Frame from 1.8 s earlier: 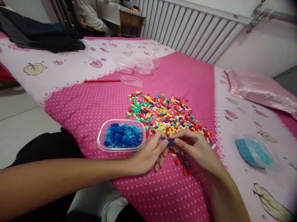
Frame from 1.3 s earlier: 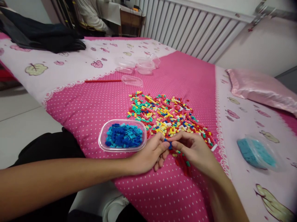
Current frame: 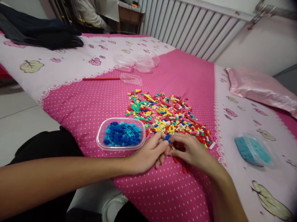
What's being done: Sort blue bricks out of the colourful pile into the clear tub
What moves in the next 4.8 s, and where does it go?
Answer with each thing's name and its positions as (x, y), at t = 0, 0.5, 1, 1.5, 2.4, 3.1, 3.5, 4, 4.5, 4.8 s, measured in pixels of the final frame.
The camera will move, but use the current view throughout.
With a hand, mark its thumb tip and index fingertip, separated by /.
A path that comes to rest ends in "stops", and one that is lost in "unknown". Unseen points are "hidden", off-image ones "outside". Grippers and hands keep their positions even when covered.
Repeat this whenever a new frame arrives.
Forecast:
small bunch of dark blue bricks: (167, 138) (165, 135) (165, 135) (166, 135) (166, 137) (166, 136) (168, 140) (171, 145) (174, 150) (173, 151)
left hand: (169, 141)/(166, 149) (167, 138)/(164, 146) (167, 138)/(164, 146) (168, 138)/(165, 146) (168, 138)/(165, 146) (169, 138)/(165, 146) (170, 138)/(166, 145) (174, 179)/(173, 181) (181, 160)/(173, 160) (176, 155)/(169, 166)
right hand: (167, 151)/(169, 151) (170, 151)/(170, 150) (171, 143)/(168, 142) (175, 140)/(174, 140) (171, 140)/(169, 140) (171, 138)/(171, 138) (171, 141)/(172, 142) (168, 139)/(164, 136) (176, 156)/(183, 152) (178, 154)/(174, 148)

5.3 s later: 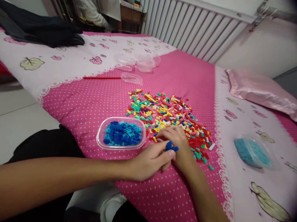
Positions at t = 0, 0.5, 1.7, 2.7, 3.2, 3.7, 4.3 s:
small bunch of dark blue bricks: (171, 147) (174, 150) (169, 138) (172, 141) (173, 146) (170, 139) (169, 135)
left hand: (177, 151)/(170, 166) (178, 154)/(171, 164) (175, 141)/(169, 153) (173, 138)/(174, 160) (175, 149)/(174, 160) (175, 142)/(172, 152) (172, 136)/(168, 151)
right hand: (158, 138)/(155, 140) (158, 138)/(151, 133) (178, 140)/(176, 135) (174, 141)/(168, 137) (175, 143)/(169, 142) (182, 138)/(179, 137) (174, 141)/(173, 138)

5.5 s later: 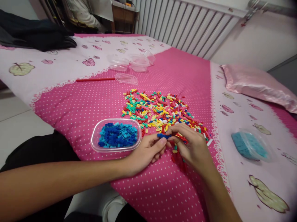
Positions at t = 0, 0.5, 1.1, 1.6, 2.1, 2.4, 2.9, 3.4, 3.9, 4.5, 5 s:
small bunch of dark blue bricks: (163, 136) (160, 132) (163, 134) (169, 151) (169, 148) (168, 151) (167, 153) (170, 155) (169, 152) (170, 148) (170, 146)
left hand: (168, 137)/(169, 149) (164, 133)/(166, 147) (163, 132)/(167, 149) (178, 155)/(162, 170) (175, 150)/(163, 167) (174, 153)/(159, 169) (171, 148)/(161, 169) (174, 151)/(162, 169) (171, 149)/(163, 167) (172, 143)/(167, 162) (170, 139)/(165, 157)
right hand: (171, 135)/(167, 137) (172, 136)/(172, 135) (168, 138)/(168, 137) (166, 143)/(164, 143) (169, 143)/(165, 142) (168, 145)/(165, 145) (167, 145)/(166, 146) (168, 145)/(169, 147) (168, 145)/(168, 148) (169, 143)/(165, 141) (170, 145)/(168, 139)

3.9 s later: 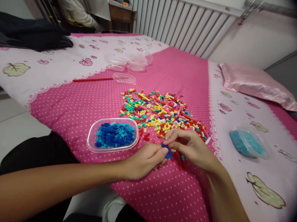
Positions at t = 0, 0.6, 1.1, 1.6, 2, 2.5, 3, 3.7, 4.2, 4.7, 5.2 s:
small bunch of dark blue bricks: (167, 151) (168, 147) (167, 145) (165, 143) (166, 145) (165, 144) (166, 141) (166, 141) stops
left hand: (169, 148)/(161, 166) (170, 143)/(165, 161) (168, 138)/(163, 156) (165, 135)/(161, 154) (170, 142)/(160, 157) (168, 142)/(159, 156) (164, 135)/(161, 153) (168, 143)/(163, 151) (167, 141)/(163, 149) stops
right hand: (166, 144)/(166, 147) (166, 142)/(163, 140) (168, 145)/(166, 138) (164, 143)/(166, 137) (165, 145)/(167, 139) (165, 144)/(167, 139) (167, 141)/(170, 135) stops

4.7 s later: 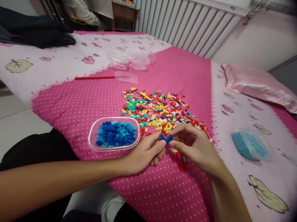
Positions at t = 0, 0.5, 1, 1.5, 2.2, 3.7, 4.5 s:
small bunch of dark blue bricks: (167, 139) (168, 139) (166, 139) (168, 137) (166, 137) (160, 132) (162, 132)
left hand: (168, 141)/(165, 149) (170, 141)/(164, 147) (169, 141)/(163, 149) (172, 144)/(167, 148) (172, 142)/(166, 146) (162, 133)/(162, 143) (164, 132)/(162, 142)
right hand: (167, 143)/(170, 136) (169, 143)/(172, 136) (166, 142)/(169, 138) (170, 139)/(173, 136) (174, 134)/(170, 133) (173, 133)/(170, 129) (171, 134)/(170, 131)

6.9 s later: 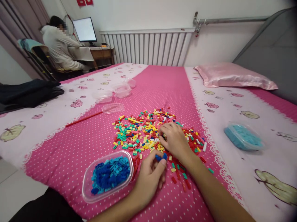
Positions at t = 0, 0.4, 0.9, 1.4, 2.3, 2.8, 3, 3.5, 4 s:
small bunch of dark blue bricks: (161, 158) (155, 148) (155, 150) (157, 153) (164, 160) stops
left hand: (166, 157)/(163, 162) (158, 147)/(159, 155) (158, 150)/(159, 155) (161, 152)/(161, 158) (167, 158)/(167, 167) (169, 161)/(169, 170) (169, 159)/(168, 165) (167, 157)/(167, 165) (169, 159)/(168, 159)
right hand: (162, 136)/(159, 137) (160, 138)/(159, 137) (158, 150)/(158, 147) (158, 153)/(159, 150) (169, 136)/(165, 136) (167, 139)/(164, 139) stops

